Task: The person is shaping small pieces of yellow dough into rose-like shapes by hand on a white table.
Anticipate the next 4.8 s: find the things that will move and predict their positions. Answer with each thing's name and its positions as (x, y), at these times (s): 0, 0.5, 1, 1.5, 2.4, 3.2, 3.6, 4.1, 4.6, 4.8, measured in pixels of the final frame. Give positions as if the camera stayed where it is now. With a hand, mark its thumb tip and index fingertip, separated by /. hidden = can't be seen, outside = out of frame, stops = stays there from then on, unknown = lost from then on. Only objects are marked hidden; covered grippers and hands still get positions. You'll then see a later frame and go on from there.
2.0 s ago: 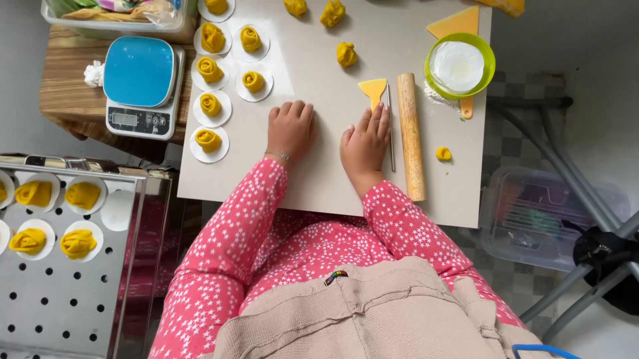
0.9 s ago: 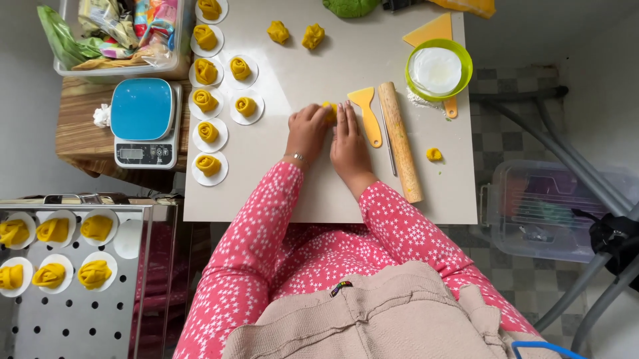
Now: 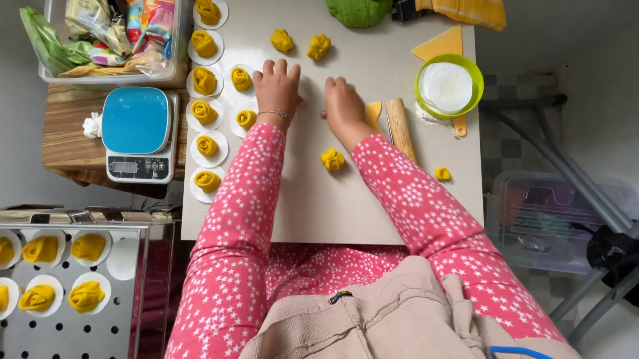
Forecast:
yellow dough piece: (332, 160) (332, 160) (332, 160) (332, 160) (328, 167) (333, 173) (325, 173) (322, 177) (331, 177) (334, 180)
yellow dough piece: (282, 41) (282, 41) (285, 71) (287, 111) (287, 120) stops
yellow dough piece: (318, 47) (318, 47) (330, 73) (328, 99) (333, 108) stops
left hand: (299, 102)/(293, 72) (302, 118)/(306, 51) (311, 104)/(300, 69) (309, 130)/(305, 110) (304, 141)/(310, 126) (332, 162)/(337, 146) (338, 163)/(328, 141) (332, 165)/(328, 145) (334, 164)/(330, 168) (336, 163)/(333, 172)
right hand: (332, 108)/(332, 92) (336, 110)/(308, 44) (335, 92)/(325, 80) (329, 113)/(323, 99) (327, 168)/(323, 159) (344, 162)/(333, 148) (334, 167)/(330, 142) (327, 180)/(323, 143) (328, 178)/(320, 145) (323, 186)/(323, 148)

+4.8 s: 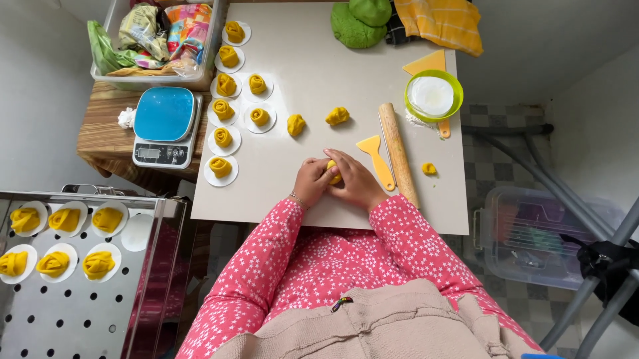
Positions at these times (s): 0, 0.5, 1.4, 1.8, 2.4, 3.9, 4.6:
left hand: (336, 167)/(333, 176) (335, 166)/(333, 178) (337, 173)/(338, 159) (334, 175)/(337, 162) (332, 166)/(337, 173) (337, 171)/(339, 176) (342, 182)/(335, 178)
right hand: (323, 188)/(325, 153) (325, 180)/(329, 157) (337, 178)/(335, 140) (320, 191)/(327, 146) (321, 187)/(327, 159) (323, 194)/(327, 158) (335, 167)/(332, 160)

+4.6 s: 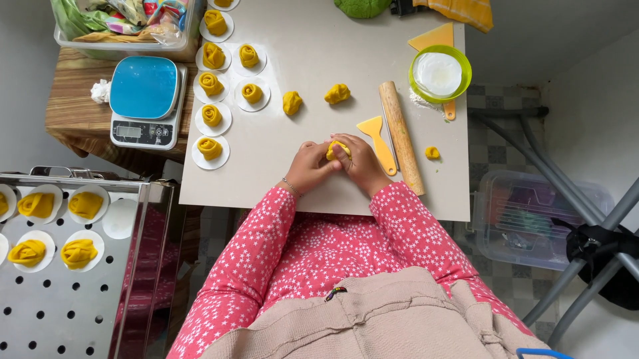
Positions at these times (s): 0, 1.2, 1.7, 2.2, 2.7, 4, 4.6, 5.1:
yellow dough piece: (337, 151) (329, 159) stops
left hand: (340, 165)/(332, 160) (334, 152)/(330, 157) (327, 147)/(330, 161) (341, 169)/(331, 148) (325, 148)/(330, 151) (326, 150)/(330, 150) (321, 146)/(327, 153) (328, 154)/(331, 146)
right hand: (333, 149)/(330, 141) (317, 186)/(321, 131) (326, 166)/(319, 139) (348, 164)/(321, 134) (320, 178)/(320, 135) (316, 170)/(322, 138) (317, 164)/(319, 139) (318, 166)/(324, 137)

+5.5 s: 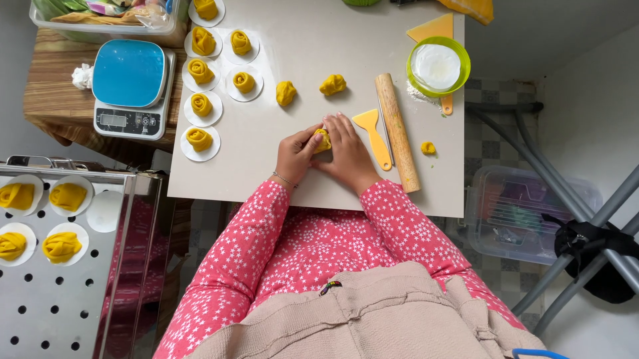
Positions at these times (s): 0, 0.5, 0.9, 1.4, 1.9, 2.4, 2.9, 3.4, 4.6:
left hand: (320, 136)/(321, 124) (319, 136)/(322, 138) (318, 136)/(320, 140) (318, 136)/(321, 139) (329, 145)/(320, 125) (320, 138)/(324, 125) (327, 147)/(324, 128) (314, 137)/(327, 132) (323, 139)/(325, 145)
right hand: (308, 163)/(324, 121) (310, 158)/(319, 125) (315, 152)/(320, 128) (327, 146)/(320, 127) (330, 145)/(321, 119) (319, 151)/(317, 123) (317, 153)/(320, 121) (311, 161)/(317, 125) (316, 160)/(315, 124)

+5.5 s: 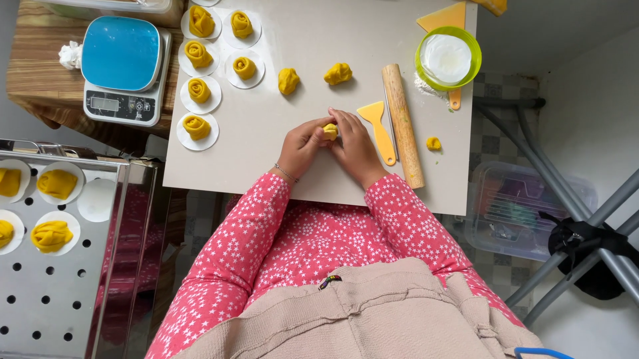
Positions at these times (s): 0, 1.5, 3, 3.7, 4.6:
left hand: (326, 130)/(335, 119) (325, 134)/(334, 120) (326, 126)/(324, 114) (335, 143)/(330, 136) (335, 146)/(334, 131)
right hand: (325, 139)/(329, 110) (320, 146)/(328, 115) (334, 156)/(351, 116) (320, 160)/(329, 122) (339, 138)/(335, 129)

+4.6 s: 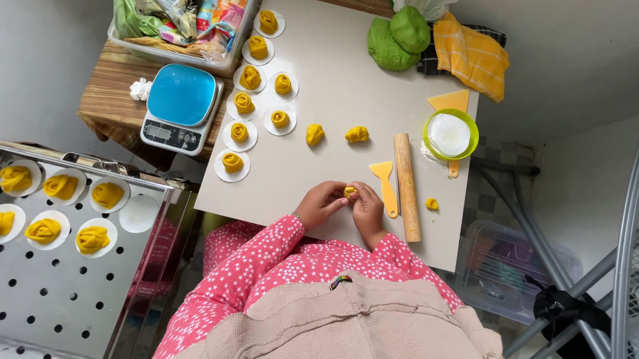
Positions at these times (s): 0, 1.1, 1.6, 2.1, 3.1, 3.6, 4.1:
yellow dough piece: (349, 191) (338, 193) (342, 197) (334, 194) (337, 198) (342, 191) (335, 192)
left hand: (347, 200)/(347, 186) (336, 193)/(342, 184) (339, 193)/(345, 188) (344, 200)/(339, 187) (338, 193)/(338, 200) (340, 195)/(344, 188) (333, 193)/(339, 183)
right hand: (351, 193)/(348, 185) (330, 206)/(340, 180) (331, 205)/(341, 180) (330, 207)/(338, 179) (337, 200)/(337, 187) (340, 202)/(343, 177) (333, 202)/(339, 176)

